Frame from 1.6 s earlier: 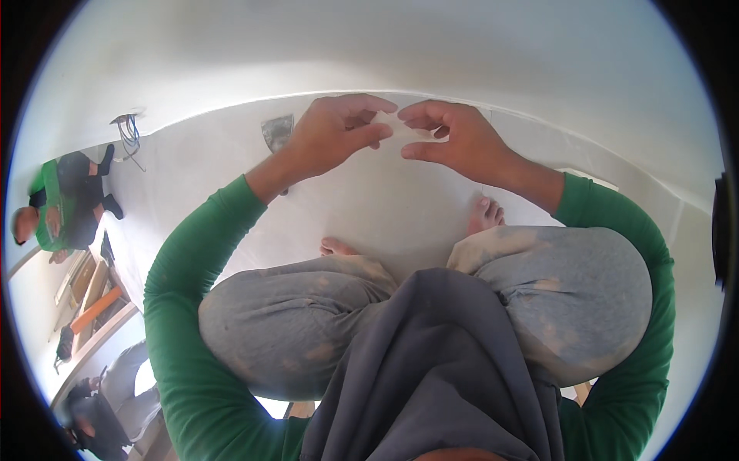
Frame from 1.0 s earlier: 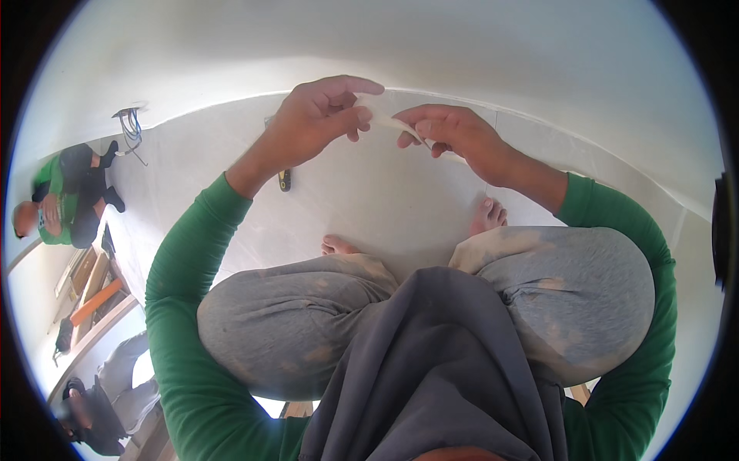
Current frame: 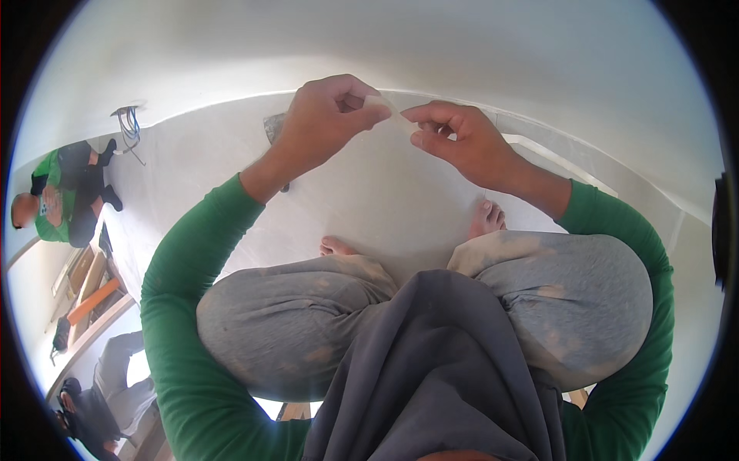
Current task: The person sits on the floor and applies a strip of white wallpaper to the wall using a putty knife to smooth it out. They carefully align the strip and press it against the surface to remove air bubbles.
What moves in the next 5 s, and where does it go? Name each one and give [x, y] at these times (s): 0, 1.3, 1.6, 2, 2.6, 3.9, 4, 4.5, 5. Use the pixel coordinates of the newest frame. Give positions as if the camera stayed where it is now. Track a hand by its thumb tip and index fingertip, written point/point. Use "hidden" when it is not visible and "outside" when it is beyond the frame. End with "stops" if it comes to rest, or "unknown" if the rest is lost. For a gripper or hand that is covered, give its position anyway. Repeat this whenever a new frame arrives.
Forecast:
strip of off-white masking tape: [390, 108] [398, 121] [398, 129] [412, 131] [400, 119] [402, 119] [403, 119] [401, 121] [404, 113]
left hand: [381, 110]/[371, 103] [396, 133]/[392, 104] [391, 137]/[401, 120] [395, 135]/[418, 119] [400, 131]/[390, 107] [387, 120]/[398, 106] [387, 120]/[400, 104] [393, 126]/[412, 105] [398, 125]/[403, 99]
right hand: [417, 137]/[405, 121] [412, 137]/[402, 120] [410, 142]/[409, 136] [415, 142]/[412, 141] [415, 139]/[400, 117] [413, 136]/[398, 120] [413, 136]/[397, 119] [413, 135]/[398, 121] [422, 140]/[398, 109]

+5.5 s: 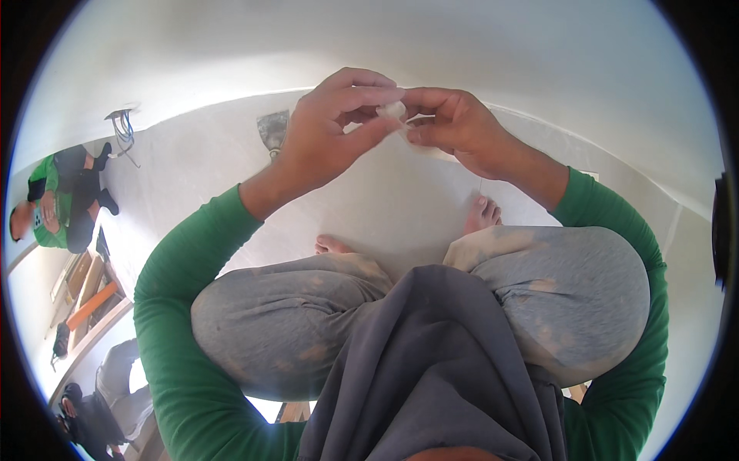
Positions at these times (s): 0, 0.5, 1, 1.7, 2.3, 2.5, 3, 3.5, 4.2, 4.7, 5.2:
strip of off-white masking tape: [394, 112] [395, 105] [391, 108] [397, 106] [399, 108] [395, 116] [403, 106] [397, 104] [407, 101] [401, 103] [394, 109]
left hand: [384, 118]/[398, 95] [387, 113]/[393, 91] [391, 122]/[386, 90] [380, 105]/[386, 88] [396, 122]/[393, 97] [395, 129]/[387, 103] [397, 113]/[395, 90] [393, 104]/[388, 88] [388, 104]/[395, 82] [398, 114]/[394, 91] [393, 122]/[386, 100]
right hand: [412, 134]/[385, 104] [418, 130]/[395, 98] [417, 122]/[399, 97] [411, 114]/[397, 107] [416, 106]/[397, 100] [414, 106]/[397, 100] [414, 105]/[407, 87] [405, 124]/[399, 116] [410, 112]/[396, 108] [414, 104]/[396, 112] [412, 121]/[406, 132]

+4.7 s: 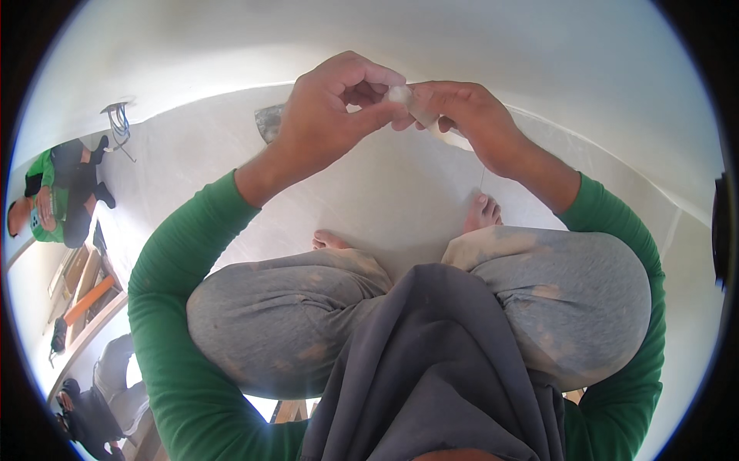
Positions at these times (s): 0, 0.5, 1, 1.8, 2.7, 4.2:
strip of off-white masking tape: [402, 97] [394, 102] [391, 117] [393, 89] [391, 106] [399, 108]
left hand: [399, 107]/[395, 84] [393, 116]/[386, 94] [401, 134]/[389, 104] [389, 97]/[382, 82] [386, 79]/[377, 88] [407, 118]/[408, 94]
right hand: [415, 98]/[396, 105] [413, 115]/[406, 127] [411, 127]/[403, 132] [412, 109]/[408, 117] [401, 120]/[397, 130] [410, 121]/[400, 126]

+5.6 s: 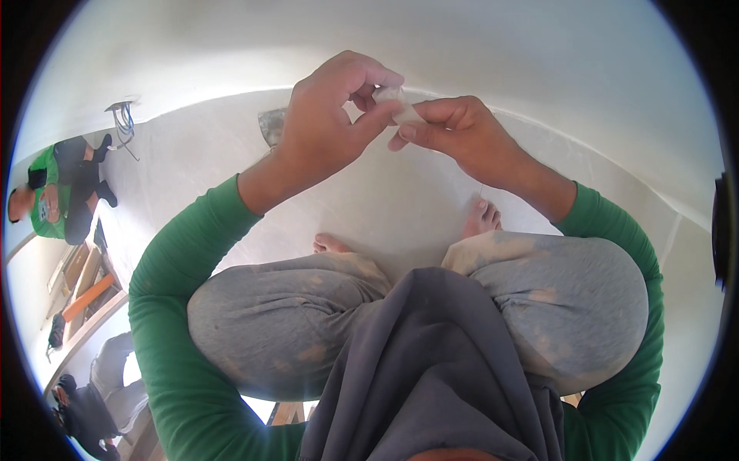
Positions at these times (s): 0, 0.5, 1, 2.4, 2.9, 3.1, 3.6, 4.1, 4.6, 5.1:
strip of off-white masking tape: [394, 100] [399, 109] [401, 106] [405, 109] [389, 102] [390, 108] [401, 105] [384, 101] [392, 123] [398, 111]
left hand: [391, 106]/[395, 83] [392, 104]/[396, 82] [388, 109]/[401, 84] [400, 123]/[410, 90] [395, 118]/[383, 90] [404, 126]/[384, 98] [399, 129]/[405, 98] [385, 119]/[380, 89] [390, 140]/[391, 116] [395, 125]/[400, 104]
right hand: [405, 131]/[390, 128] [406, 132]/[389, 131] [407, 130]/[393, 132] [409, 119]/[399, 133] [405, 128]/[398, 138] [401, 129]/[396, 136] [408, 119]/[391, 133] [409, 117]/[405, 134] [405, 131]/[407, 139] [409, 124]/[413, 131]

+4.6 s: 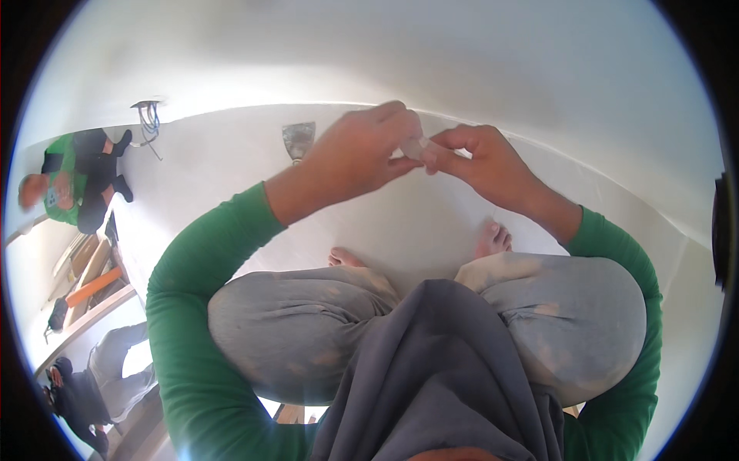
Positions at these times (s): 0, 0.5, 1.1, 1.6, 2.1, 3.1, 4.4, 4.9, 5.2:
strip of off-white masking tape: [415, 148] [421, 136] [415, 116] [409, 104] [430, 100] [421, 87] [438, 96] [438, 110] [443, 100]
left hand: [412, 163]/[414, 140] [418, 150]/[423, 129] [408, 123]/[406, 112] [403, 105]/[402, 95] [418, 89]/[420, 98] [407, 74]/[417, 70] [412, 71]/[430, 80] [420, 88]/[433, 107] [425, 101]/[424, 94]
right hand: [427, 156]/[427, 163] [431, 149]/[434, 156] [439, 137]/[437, 133] [441, 130]/[438, 122] [449, 141]/[444, 127] [432, 126]/[433, 106] [439, 123]/[448, 111] [445, 126]/[435, 86] [442, 125]/[442, 104]

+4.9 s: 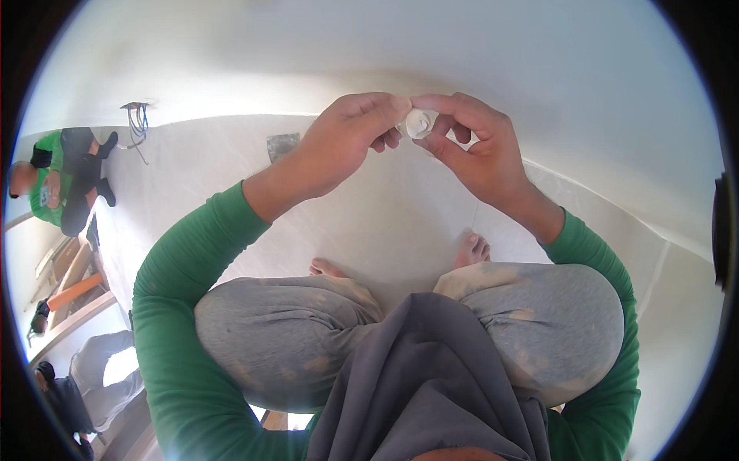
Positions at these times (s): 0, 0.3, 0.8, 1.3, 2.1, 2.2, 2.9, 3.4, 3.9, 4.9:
strip of off-white masking tape: [418, 122] [423, 113] [416, 113] [384, 71] [396, 112] [405, 116] [435, 138] [437, 149] [436, 131] [415, 128]
left hand: [401, 101]/[413, 120] [405, 114]/[405, 108] [403, 105]/[403, 99] [368, 72]/[365, 50] [384, 116]/[392, 92] [394, 116]/[400, 97] [424, 127]/[425, 133] [430, 147]/[434, 143] [424, 141]/[425, 138] [395, 129]/[412, 101]
right hand: [424, 138]/[416, 100] [421, 137]/[422, 117] [414, 147]/[421, 123] [426, 147]/[434, 119] [420, 149]/[428, 124] [417, 154]/[423, 135] [437, 144]/[439, 138] [453, 127]/[447, 118] [449, 147]/[444, 144] [426, 129]/[421, 113]

